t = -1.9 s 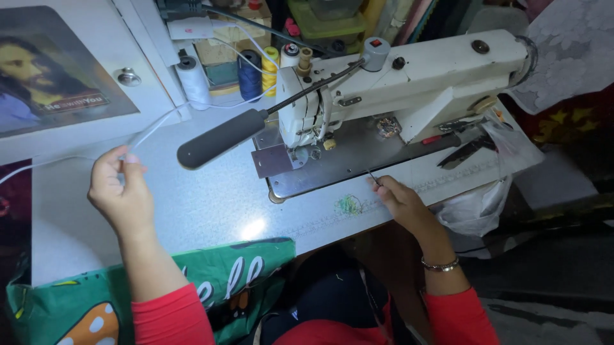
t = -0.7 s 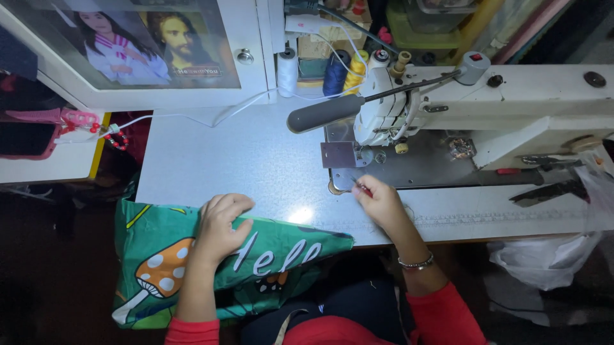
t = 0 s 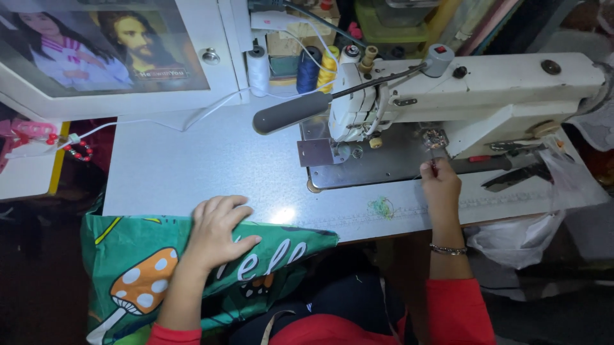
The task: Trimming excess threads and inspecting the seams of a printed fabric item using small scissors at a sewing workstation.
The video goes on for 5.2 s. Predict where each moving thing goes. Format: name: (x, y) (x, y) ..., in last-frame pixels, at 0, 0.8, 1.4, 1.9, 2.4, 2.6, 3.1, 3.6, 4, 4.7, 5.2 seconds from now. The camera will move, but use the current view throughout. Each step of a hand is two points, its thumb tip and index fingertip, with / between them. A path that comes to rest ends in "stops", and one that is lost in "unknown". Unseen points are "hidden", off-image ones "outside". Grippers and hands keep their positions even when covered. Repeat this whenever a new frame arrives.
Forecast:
red-handled thread snips: (434, 164) (370, 211) (333, 228) (305, 222) (416, 177) (403, 162) (398, 159) stops
left hand: (261, 240)/(251, 215) (302, 199)/(297, 200) (298, 215)/(290, 213) (295, 212)/(295, 199) (293, 177)/(297, 154) (273, 161)/(271, 144) (260, 153)/(259, 143) (262, 153)/(262, 143) (257, 156)/(258, 146) (252, 157)/(252, 149) (265, 162)/(265, 151)
right hand: (427, 164)/(426, 168) (363, 221)/(353, 202) (326, 232)/(325, 224) (300, 223)/(305, 222) (423, 171)/(417, 175) (404, 163)/(404, 155) (314, 232)/(311, 204) (408, 212)/(410, 189) (400, 230)/(387, 220) (528, 229)/(527, 222) (540, 243)/(539, 237)

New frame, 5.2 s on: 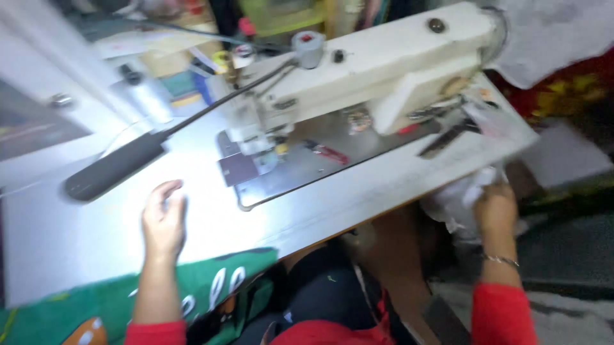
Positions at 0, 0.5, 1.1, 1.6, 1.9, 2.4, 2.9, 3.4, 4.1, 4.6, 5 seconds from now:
red-handled thread snips: (327, 152) (327, 152) (327, 152) (327, 152) (327, 152) (327, 152) (327, 152) (320, 156) (264, 230) (256, 245) (261, 226)
green printed fabric cover: (134, 307) (134, 307) outside outside outside outside (147, 264) (131, 284) (135, 278) (134, 281) (131, 282)
left hand: (179, 197)/(177, 185) (199, 201)/(197, 191) (169, 325)/(172, 317) outside outside outside (71, 186)/(25, 169) (231, 248)/(213, 221) (226, 236)/(220, 222) (213, 232)/(209, 229) (219, 233)/(215, 231)
right hand: (485, 198)/(484, 191) (328, 279)/(320, 260) (207, 336)/(203, 326) (164, 343)/(169, 336) (171, 310)/(170, 308) (253, 329)/(257, 321) (329, 259)/(327, 256) (320, 161)/(320, 147) (258, 245)/(255, 221) (256, 248)/(249, 236) (258, 232)/(255, 225)

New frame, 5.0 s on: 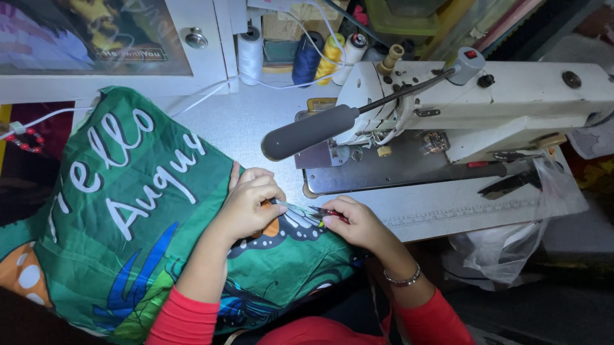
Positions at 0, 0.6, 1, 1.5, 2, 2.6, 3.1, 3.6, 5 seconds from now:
red-handled thread snips: (329, 214) (319, 213) (317, 213) (316, 212) (306, 208) (305, 209) (299, 206) (299, 205) (393, 207)
green printed fabric cover: (173, 230) (173, 226) (171, 226) (167, 225) (157, 229) (151, 233) (146, 235) (143, 236) (279, 230)
left hand: (284, 209)/(282, 205) (283, 208)/(280, 206) (284, 208)/(280, 206) (285, 208)/(280, 206) (286, 210)/(281, 205) (282, 208)/(282, 195) (280, 209)/(282, 193) stops
right hand: (325, 219)/(321, 210) (315, 220)/(316, 217) (313, 217)/(315, 220) (313, 215)/(317, 219) (304, 213)/(308, 214) (303, 212)/(308, 214) (296, 211)/(301, 212) (296, 208)/(302, 212) (391, 206)/(391, 211)

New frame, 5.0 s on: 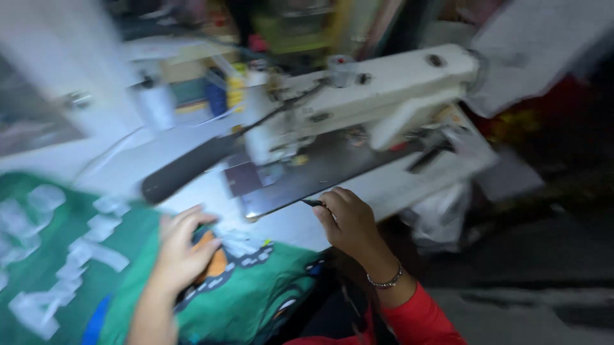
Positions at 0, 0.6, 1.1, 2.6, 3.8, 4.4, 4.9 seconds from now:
red-handled thread snips: (320, 204) (457, 193) hidden (344, 185) stops
green printed fabric cover: (125, 278) (310, 229) (310, 229) outside outside hidden hidden
left hand: (218, 242)/(213, 222) (207, 235)/(199, 219) (203, 229)/(197, 216) (113, 220)/(107, 207) (62, 277)/(64, 272) unknown
right hand: (318, 205)/(322, 209) (462, 203)/(457, 192) (457, 201)/(453, 195) (272, 223)/(269, 226) (240, 242)/(239, 243) outside outside

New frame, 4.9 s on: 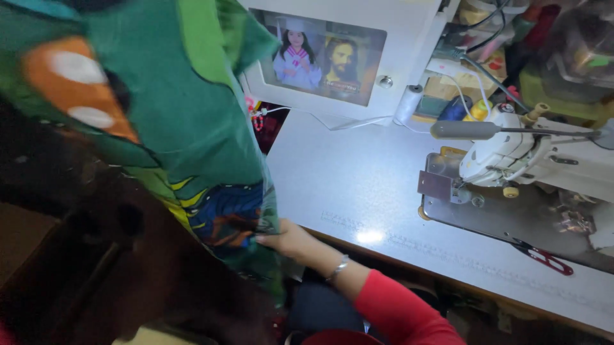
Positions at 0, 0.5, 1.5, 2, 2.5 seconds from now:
green printed fabric cover: (163, 120) (305, 176) (333, 231) (307, 233) (297, 223)
right hand: (250, 240)/(252, 237) (431, 112)/(415, 94) (408, 245)/(431, 226) (369, 292)/(361, 297) (331, 279)/(329, 262)

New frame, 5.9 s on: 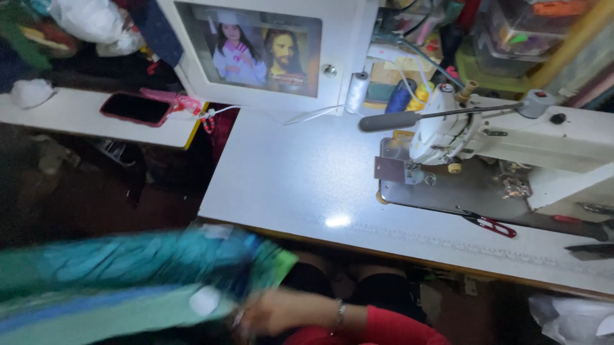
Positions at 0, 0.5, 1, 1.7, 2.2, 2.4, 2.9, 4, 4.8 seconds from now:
green printed fabric cover: (134, 283) (229, 246) (330, 240) (341, 233) (342, 227) (342, 227) (341, 223) (325, 252) (347, 247)
right hand: (246, 331)/(249, 331) (436, 318)/(408, 309) outside (417, 189)/(410, 176) (414, 191)/(411, 177) (413, 190)/(412, 175) (410, 173)/(409, 164) (440, 198)/(438, 188) (432, 203)/(435, 195)

